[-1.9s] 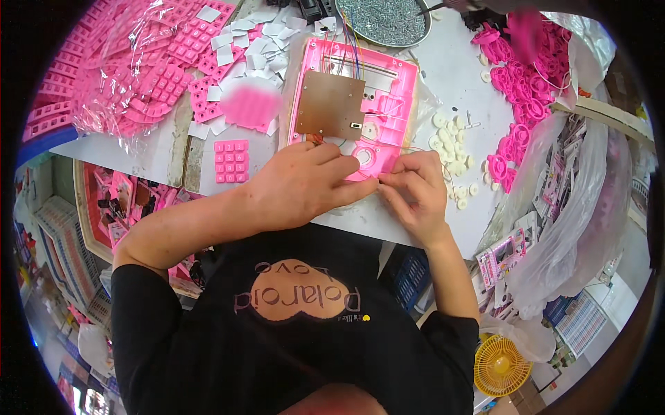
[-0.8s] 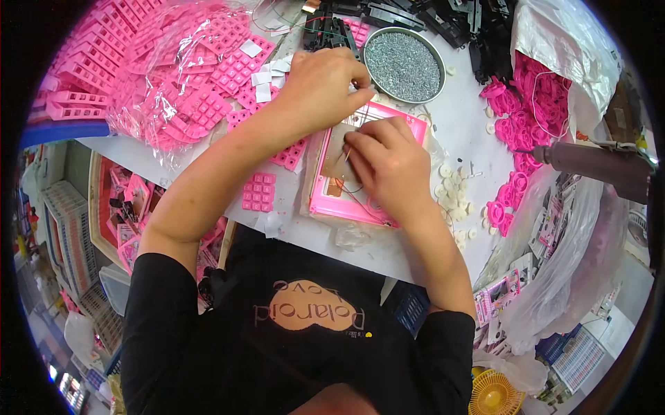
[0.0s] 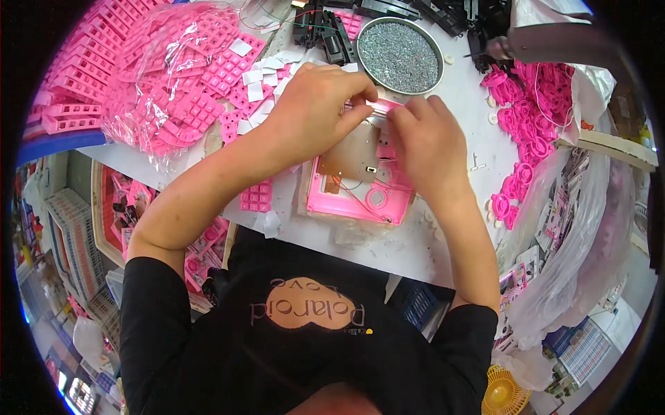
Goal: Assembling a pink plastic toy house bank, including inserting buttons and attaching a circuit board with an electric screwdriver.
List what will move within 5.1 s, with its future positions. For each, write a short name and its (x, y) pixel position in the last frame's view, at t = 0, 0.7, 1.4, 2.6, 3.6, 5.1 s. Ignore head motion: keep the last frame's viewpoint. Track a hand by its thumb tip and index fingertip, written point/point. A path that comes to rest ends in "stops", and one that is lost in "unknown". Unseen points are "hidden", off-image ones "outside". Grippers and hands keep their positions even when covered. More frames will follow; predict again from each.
left hand: (367, 110)/(369, 101) (378, 136)/(375, 132) (382, 123)/(376, 115) (393, 103)/(393, 94) (360, 105)/(353, 98) (333, 129)/(334, 121)
right hand: (395, 132)/(397, 127) (386, 164)/(392, 162) (393, 141)/(397, 135) (390, 167)/(387, 139) (376, 102)/(371, 89) (435, 148)/(438, 120)

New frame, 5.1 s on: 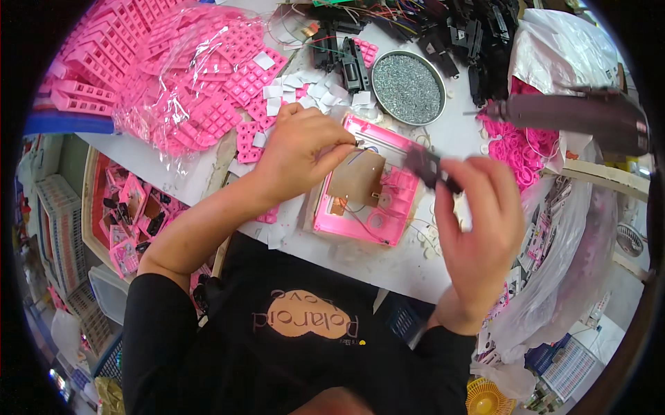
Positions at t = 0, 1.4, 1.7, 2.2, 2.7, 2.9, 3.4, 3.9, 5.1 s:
black plastic feeder mechanism: (430, 168) (374, 175) (374, 180) (372, 184) (364, 182) (364, 182) (367, 177) stops
grey electric screwdriver: (566, 116) (566, 116) (566, 116) (566, 116) (566, 116) (566, 116) (566, 116) (554, 174) (508, 222)
left hand: (346, 152)/(348, 144) (359, 157)/(359, 148) (360, 162)/(360, 153) (355, 172)/(359, 163) (361, 165)/(355, 159) (359, 166)/(354, 158) (410, 93)/(405, 91) (404, 129)/(403, 118) (350, 194)/(362, 164)
right hand: (440, 178)/(447, 156) (395, 194)/(393, 158) (392, 199)/(386, 161) (392, 199)/(382, 168) (392, 198)/(376, 175) (384, 203)/(377, 174) (594, 232)/(612, 202) (533, 155)/(542, 98) (406, 192)/(430, 149)

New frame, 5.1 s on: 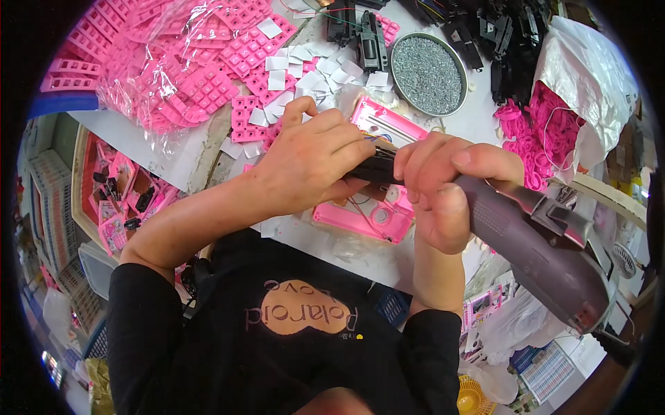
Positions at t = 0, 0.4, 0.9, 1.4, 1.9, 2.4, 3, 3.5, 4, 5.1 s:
black plastic feeder mechanism: (374, 166) (366, 170) (398, 159) (396, 133) (389, 127) (457, 147) (457, 147) (436, 144) (422, 141) hidden
grey electric screwdriver: (525, 239) (519, 243) (593, 155) (593, 155) (593, 155) (586, 173) (572, 240) (561, 182) (526, 142) (575, 161)
left hand: (353, 182)/(369, 152) (351, 183)/(361, 159) (363, 177)/(370, 121) (366, 175)/(381, 126) (419, 73)/(410, 66) (421, 73)/(413, 71) (404, 168)/(410, 167) (395, 148)/(407, 131) (399, 146)/(412, 125) (357, 228)/(380, 195)
right hand: (429, 200)/(463, 154) (387, 191)/(421, 152) (407, 182)/(416, 150) (412, 160)/(428, 133) (409, 153)/(416, 130) (583, 247)/(601, 94) (561, 239)/(575, 190) (518, 130)/(534, 127) (447, 106)/(468, 105) (400, 186)/(403, 175)

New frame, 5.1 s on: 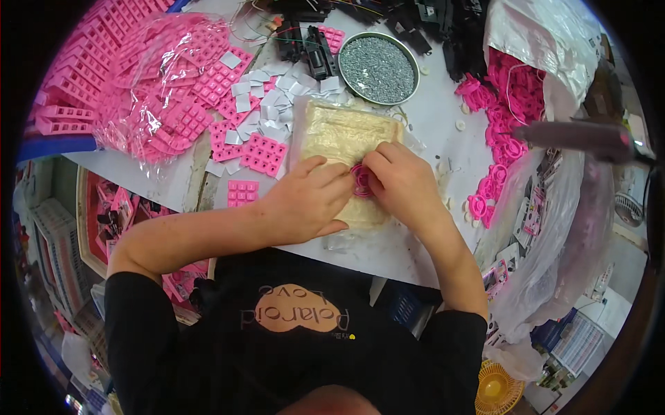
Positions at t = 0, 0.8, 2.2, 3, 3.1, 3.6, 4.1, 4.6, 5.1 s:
pink panel with keypad grid opening: hidden hidden (312, 166) (329, 159) (356, 136) (346, 145) (329, 158) (310, 153) (335, 133)
Hello Kitty printed card: hidden hidden (485, 288) (317, 167) (311, 153) (319, 164) (316, 174) (303, 168) (327, 143)
right hand: (371, 176)/(370, 165) (413, 181)/(412, 174) (488, 271)/(503, 260) (372, 180)/(368, 134) (363, 169)/(371, 126) (358, 187)/(364, 130) (335, 214)/(336, 150) (333, 229)/(335, 173) (346, 224)/(353, 158)

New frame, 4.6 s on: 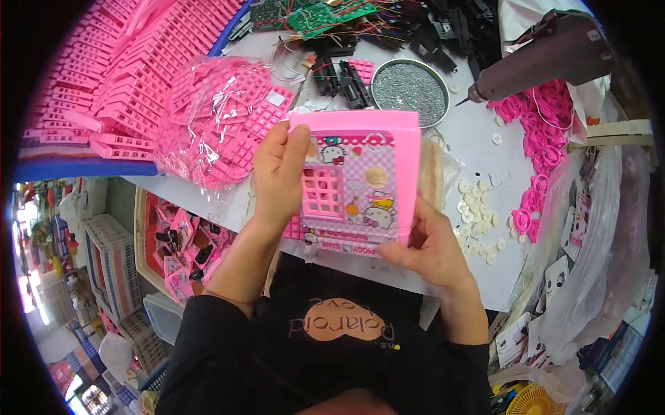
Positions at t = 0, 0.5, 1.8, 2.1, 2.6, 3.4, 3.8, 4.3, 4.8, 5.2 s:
grey electric screwdriver: (540, 60) (540, 60) (540, 60) (540, 60) (540, 60) (540, 60) (540, 60) (540, 60) (552, 139) (515, 237)
pink panel with keypad grid opening: (355, 178) (376, 159) (389, 189) stops
Hello Kitty printed card: (350, 192) (370, 169) hidden hidden hidden hidden hidden hidden hidden hidden
small white plastic disc: hidden hidden hidden hidden (458, 224) (412, 206) (400, 204) stops
left hand: (298, 130)/(315, 129) (306, 155)/(322, 172) (335, 245)/(354, 222) (367, 246)/(393, 205) (366, 242)/(392, 211) (377, 230)/(382, 212) (373, 231)/(380, 212) (410, 100)/(408, 99) (426, 99)/(420, 93) (407, 239)/(401, 224)
right hand: (378, 247)/(381, 196) (389, 242)/(396, 182) (420, 203)/(415, 162) (432, 198)/(433, 160) (458, 231)/(460, 223) (421, 205)/(426, 198) (410, 197)/(415, 190) (550, 157)/(572, 138) (502, 136)/(520, 68) (473, 269)/(506, 175)

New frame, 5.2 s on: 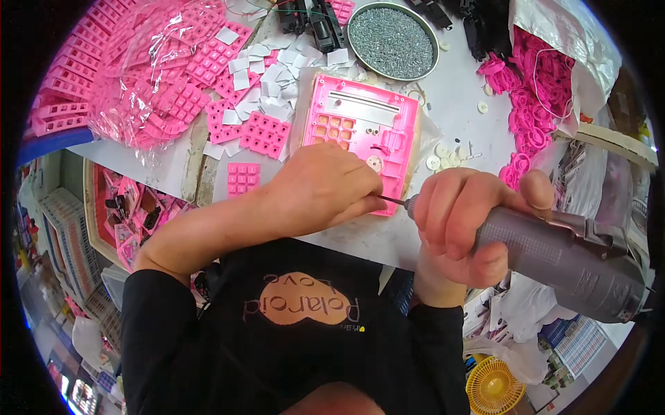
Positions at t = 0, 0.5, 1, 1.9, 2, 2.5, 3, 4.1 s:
grey electric screwdriver: (540, 254) (534, 263) (512, 203) (583, 149) (589, 95) stops
pink button keypad: (265, 134) (265, 134) (265, 134) (265, 134) (268, 121) (261, 138) (326, 186) hidden
left hand: (375, 208)/(370, 190) (372, 202)/(371, 191) (355, 201)/(364, 175) (259, 134)/(259, 119) (264, 144)/(264, 131) (243, 130)/(267, 131) (283, 175)/(303, 166) outside
right hand: (471, 273)/(533, 167) (450, 270)/(506, 192) (419, 169)/(447, 128) (536, 133)/(582, 124) (534, 164)/(595, 176) (367, 172)/(369, 135) (356, 190)/(351, 170) (316, 217)/(332, 137)

